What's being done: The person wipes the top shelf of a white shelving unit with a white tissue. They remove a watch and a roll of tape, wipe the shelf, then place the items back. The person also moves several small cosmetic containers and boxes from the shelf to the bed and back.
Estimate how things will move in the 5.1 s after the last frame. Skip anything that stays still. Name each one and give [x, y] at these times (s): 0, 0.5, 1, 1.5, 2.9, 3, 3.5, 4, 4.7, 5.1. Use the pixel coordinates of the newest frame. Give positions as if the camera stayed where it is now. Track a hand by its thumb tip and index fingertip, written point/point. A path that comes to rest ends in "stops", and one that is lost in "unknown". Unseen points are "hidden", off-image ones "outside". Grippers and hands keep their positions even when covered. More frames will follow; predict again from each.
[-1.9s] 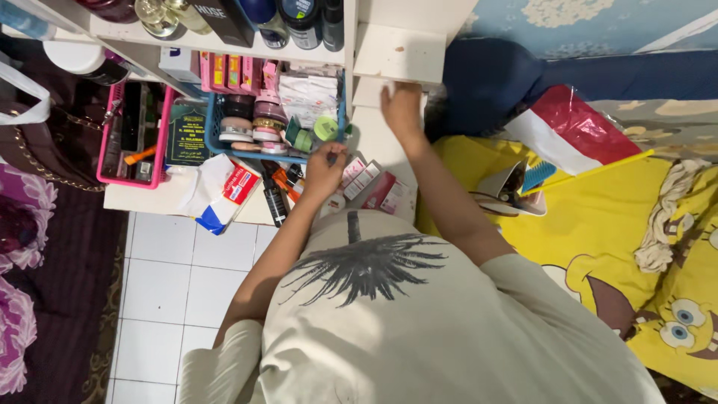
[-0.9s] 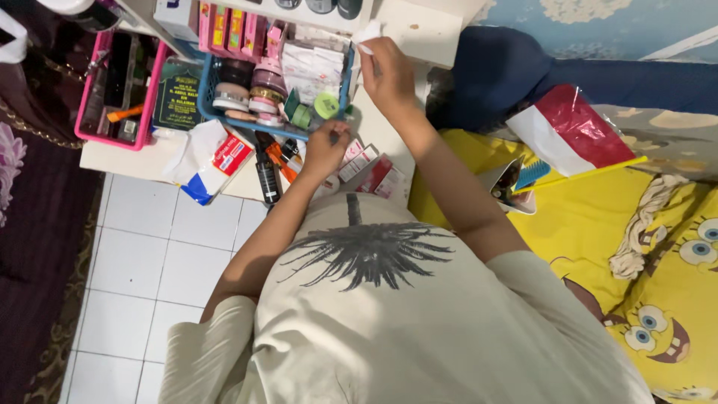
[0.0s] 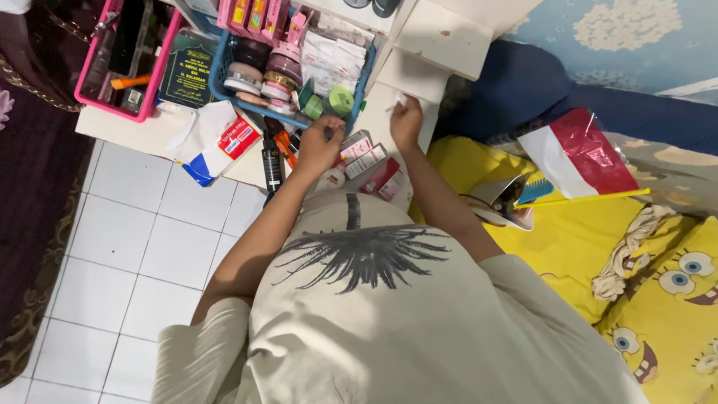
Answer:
white tissue: [397, 101] [383, 99] [409, 110] [435, 121] hidden hidden [458, 87] [459, 92] [463, 84] [449, 99]
left hand: [341, 128]/[341, 124] [343, 133]/[343, 131] [348, 134]/[349, 130] [345, 134]/[344, 131] [345, 140]/[345, 139] [346, 140]/[345, 138] [344, 142]/[342, 140] [345, 141]/[343, 140] [355, 134]/[354, 132] [353, 135]/[352, 134]
right hand: [396, 104]/[398, 94] [382, 105]/[394, 92] [384, 115]/[404, 100] [401, 127]/[413, 112] [428, 106]/[428, 90] [434, 105]/[437, 89] [449, 102]/[453, 87] [457, 83]/[461, 79] [451, 81]/[456, 79] [449, 82]/[452, 80]

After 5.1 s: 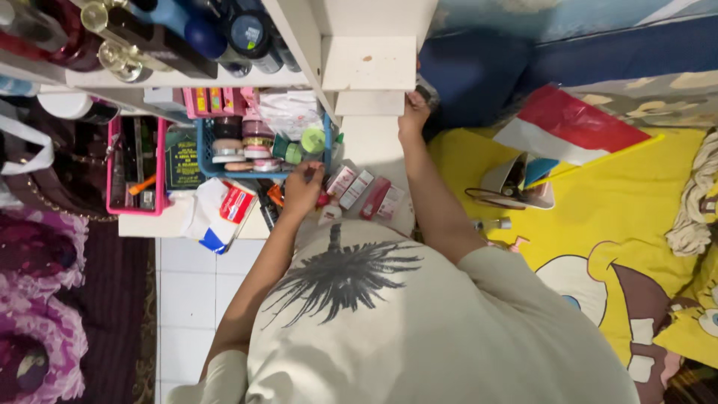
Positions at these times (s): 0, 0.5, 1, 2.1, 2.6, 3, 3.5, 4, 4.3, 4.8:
white tissue: [407, 99] hidden hidden [357, 124] [353, 132] [397, 144] [389, 150] [341, 142] stops
small dark cosmetic bottle: [309, 174] [305, 172] [302, 169] [301, 171] [307, 177] [288, 193] [265, 206] [274, 191] stops
left hand: [321, 167]/[321, 165] [318, 167]/[318, 165] [316, 162]/[316, 161] [315, 165]/[316, 164] [321, 170]/[323, 169] [304, 183]/[306, 181] [279, 195]/[282, 191] [282, 208]/[275, 187] [320, 210]/[321, 198] [297, 199]/[298, 190]
right hand: [401, 84]/[404, 80] [374, 78]/[367, 66] [368, 76]/[363, 70] [367, 127]/[363, 123] [365, 142]/[362, 134] [410, 149]/[409, 147] [397, 154]/[399, 144] [396, 204]/[397, 170] [403, 201]/[381, 179] [377, 207]/[371, 172]

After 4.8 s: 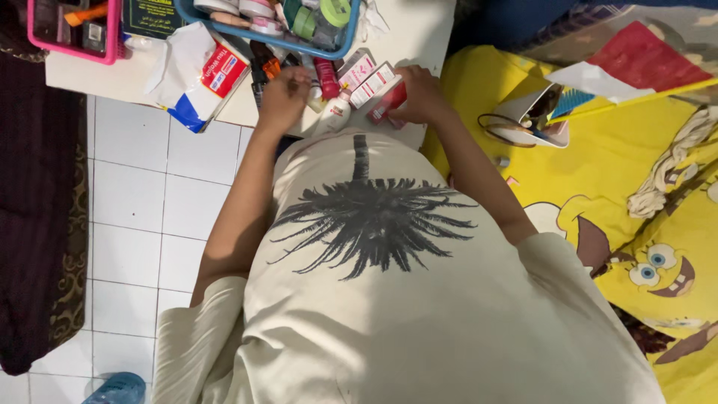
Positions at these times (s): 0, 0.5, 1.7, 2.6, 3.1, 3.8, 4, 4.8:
red cosmetic box: [388, 102] [387, 102] [322, 76] [323, 41] [337, 58] [384, 37] [388, 49] outside
red and white cosmetic box: [374, 85] [374, 85] [371, 86] [417, 37] [431, 37] outside outside outside
left hand: [306, 84]/[308, 73] [259, 77]/[257, 75] [302, 61]/[332, 84] [341, 73]/[331, 48] [302, 28]/[363, 44] [387, 53]/[376, 7] [390, 44]/outside [327, 26]/outside
right hand: [393, 116]/[396, 72] [396, 111]/[400, 87] [391, 87]/[388, 62] [445, 8]/[433, 15] outside/[418, 3] [424, 21]/outside [407, 39]/outside outside

